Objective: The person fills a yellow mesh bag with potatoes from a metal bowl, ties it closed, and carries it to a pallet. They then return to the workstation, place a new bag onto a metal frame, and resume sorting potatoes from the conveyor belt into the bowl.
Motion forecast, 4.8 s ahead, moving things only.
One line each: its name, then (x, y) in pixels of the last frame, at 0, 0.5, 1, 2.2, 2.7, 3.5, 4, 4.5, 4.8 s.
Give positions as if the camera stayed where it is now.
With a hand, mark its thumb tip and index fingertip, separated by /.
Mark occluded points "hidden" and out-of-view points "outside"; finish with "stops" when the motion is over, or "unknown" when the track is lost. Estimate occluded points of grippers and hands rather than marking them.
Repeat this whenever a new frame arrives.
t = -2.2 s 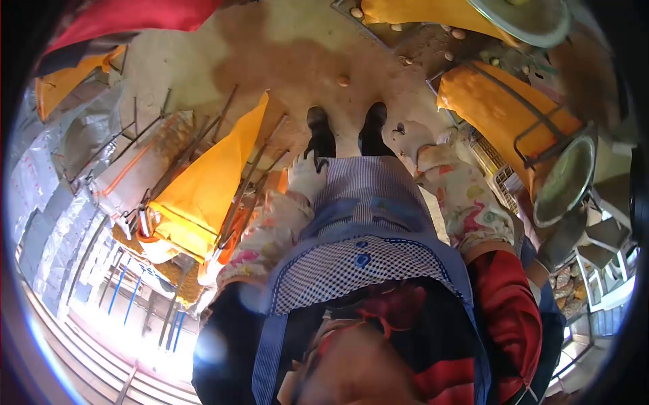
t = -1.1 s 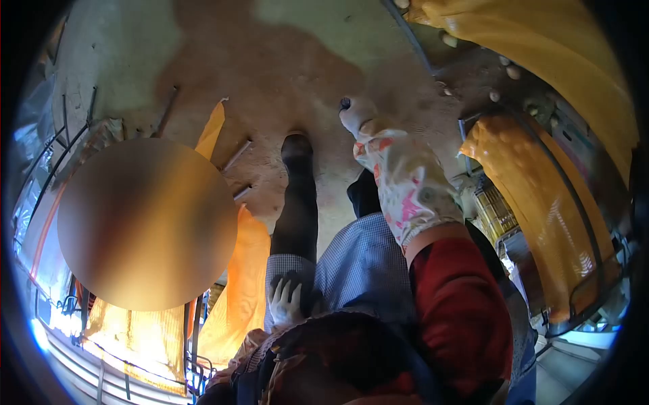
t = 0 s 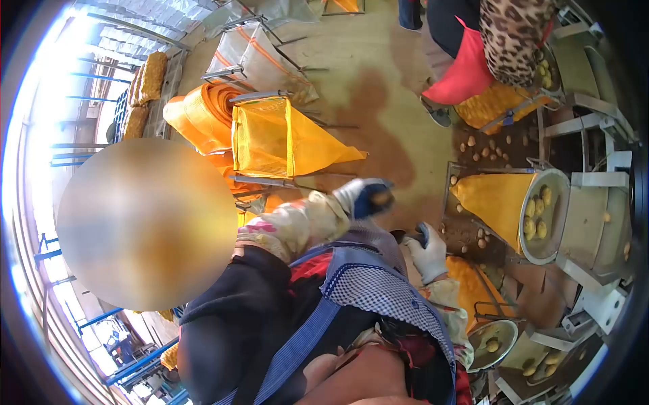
handful of yellow potatoes: hidden hidden hidden hidden hidden hidden hidden (559, 202) (566, 124)
left hand: (381, 198)/(387, 189) (256, 59)/(262, 61) (424, 182)/(427, 174) (533, 203)/(540, 195) (552, 219)/(555, 217) (538, 197)/(541, 192) (525, 234)/(525, 227) (566, 195)/(559, 206) (571, 111)/(570, 120)
right hand: (410, 239)/(423, 225) (413, 239)/(424, 232) (432, 288)/(437, 286) (466, 300)/(463, 301) (458, 303)/(454, 305) (468, 298)/(464, 300) (467, 295)/(463, 298) stops

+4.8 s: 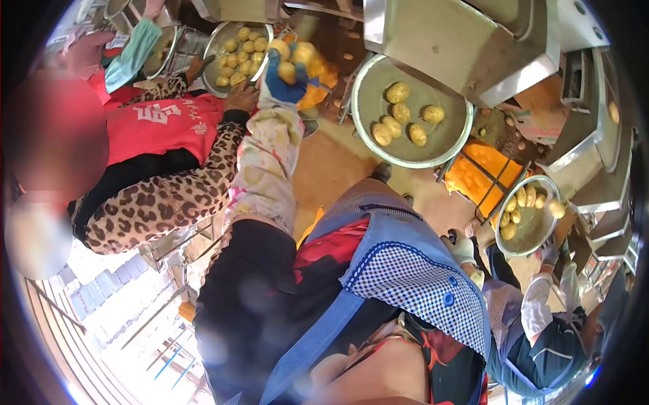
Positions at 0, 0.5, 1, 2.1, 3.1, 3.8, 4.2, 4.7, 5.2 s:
handful of yellow potatoes: (290, 60) (268, 63) (332, 85) hidden hidden hidden hidden hidden hidden
handful of round potatoes: hidden hidden hidden hidden hidden (354, 96) (346, 129) (369, 125) (362, 126)
left hand: (270, 51)/(287, 46) (226, 64)/(260, 44) (318, 73)/(337, 66) (382, 116)/(391, 103) (409, 125)/(410, 104) (348, 79)/(364, 85) (335, 111)/(360, 114) (360, 108)/(386, 113) (342, 106)/(370, 109)
right hand: (443, 238)/(450, 233) (440, 241)/(449, 235) (437, 241)/(444, 235) (437, 244)/(445, 237) (438, 238)/(444, 232) (451, 162)/(461, 148) (406, 117)/(420, 115) (407, 136)/(407, 125) (411, 127)/(415, 122)

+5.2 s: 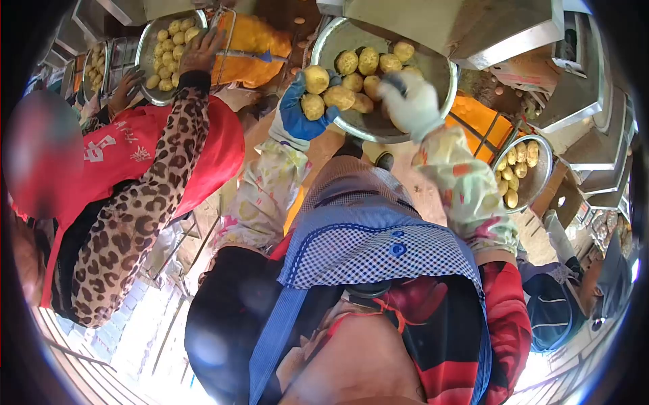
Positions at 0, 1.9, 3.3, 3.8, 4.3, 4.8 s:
handful of round potatoes: (321, 94) (166, 36) (201, 32) hidden hidden hidden
left hand: (293, 75)/(328, 73) (149, 34)/(160, 17) (188, 32)/(196, 22) (392, 118)/(400, 104) (407, 111)/(409, 94) (501, 189)/(489, 194)
right hand: (382, 88)/(385, 80) (396, 146)/(395, 136) (416, 141)/(424, 125) (412, 163)/(419, 149) (475, 212)/(490, 203) (492, 212)/(497, 211)

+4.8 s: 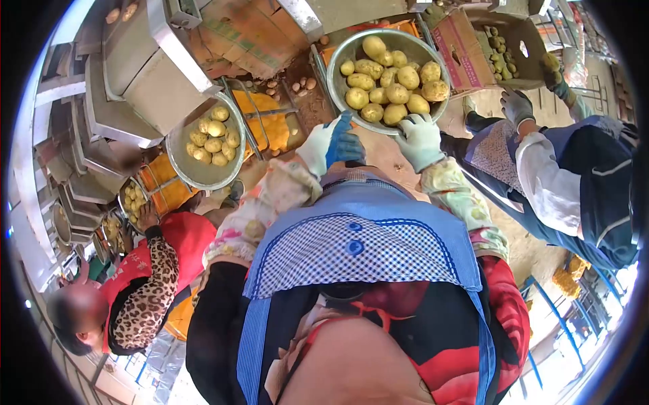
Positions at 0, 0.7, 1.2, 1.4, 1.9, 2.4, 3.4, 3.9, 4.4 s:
round metal bowl: (388, 81) (394, 88) (396, 87) (399, 88) (398, 88) (403, 90) (402, 70) (387, 84) (380, 74)
pair of small potatoes: hidden hidden (369, 46) (366, 48) (357, 54) (347, 60) (316, 124) (307, 129) (307, 126)
left hand: (345, 115)/(356, 127) (355, 76)/(351, 66) (374, 35)/(379, 33) (407, 52)/(385, 44) (392, 50)/(385, 42) (354, 65)/(352, 46) (305, 113)/(330, 107) (293, 119)/(318, 111) (282, 112)/(312, 105)
right hand: (397, 135)/(404, 129) (404, 143)/(409, 133) (405, 143)/(411, 135) (404, 143)/(410, 135) (405, 143)/(411, 134) (419, 138)/(426, 129) (437, 114)/(446, 107) (408, 136)/(411, 126) (398, 130)/(401, 112)

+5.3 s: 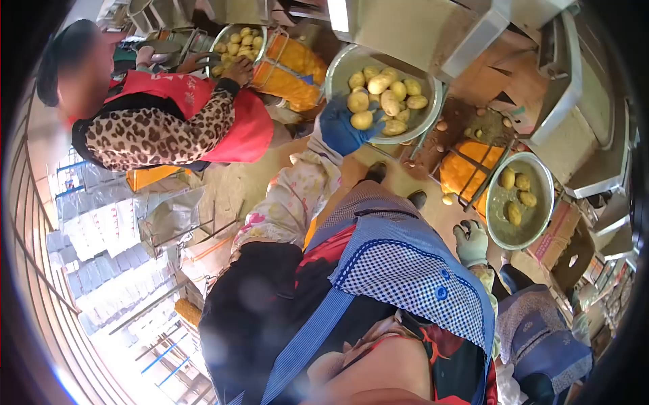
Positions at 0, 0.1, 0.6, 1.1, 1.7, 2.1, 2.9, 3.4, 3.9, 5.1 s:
pair of small potatoes: (360, 109) (337, 98) (285, 73) (287, 70) (291, 67) (311, 93) hidden hidden hidden hidden
left hand: (336, 93)/(363, 92) (308, 86)/(337, 82) (269, 68)/(282, 62) (258, 56)/(262, 54) (290, 71)/(294, 54) (305, 83)/(314, 80) (315, 40)/(326, 39) (324, 105)/(326, 106) (347, 119)/(353, 123) (360, 122)/(359, 128)
right hand: (457, 228)/(464, 222) (454, 225)/(461, 219) (433, 221)/(440, 218) (424, 213)/(432, 211) (420, 202)/(427, 201) (417, 207)/(425, 206) (423, 217)/(431, 214) (428, 225)/(433, 225) (436, 238)/(441, 236) (429, 186)/(438, 175)

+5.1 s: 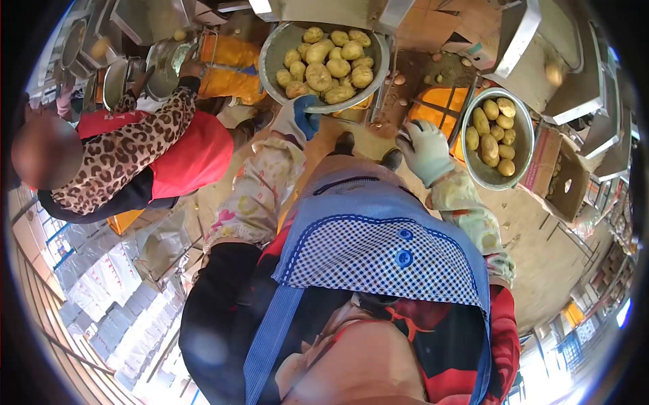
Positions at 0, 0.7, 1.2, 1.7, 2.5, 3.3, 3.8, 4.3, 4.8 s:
large metal bowl: (323, 64) (317, 90) (299, 111) (324, 83) (336, 60) stops
round metal bowl: (497, 138) (497, 138) (497, 138) (497, 138) (497, 138) (501, 148) (495, 178) (521, 199) (506, 164)
left hand: (312, 96)/(312, 101) (273, 93)/(286, 105) (239, 89)/(269, 88) (274, 94)/(282, 84) (305, 100)/(313, 114) (473, 149)/(467, 158) (468, 148)/(471, 165) (484, 170)/(483, 187) (476, 144)/(473, 144)
right hand: (400, 142)/(407, 128) (337, 109)/(352, 98) (341, 95)/(353, 101) (364, 130)/(366, 119) (460, 186)/(474, 177) (486, 188)/(492, 186) (517, 176)/(523, 173) (549, 205)/(553, 202) (502, 208)/(509, 206)

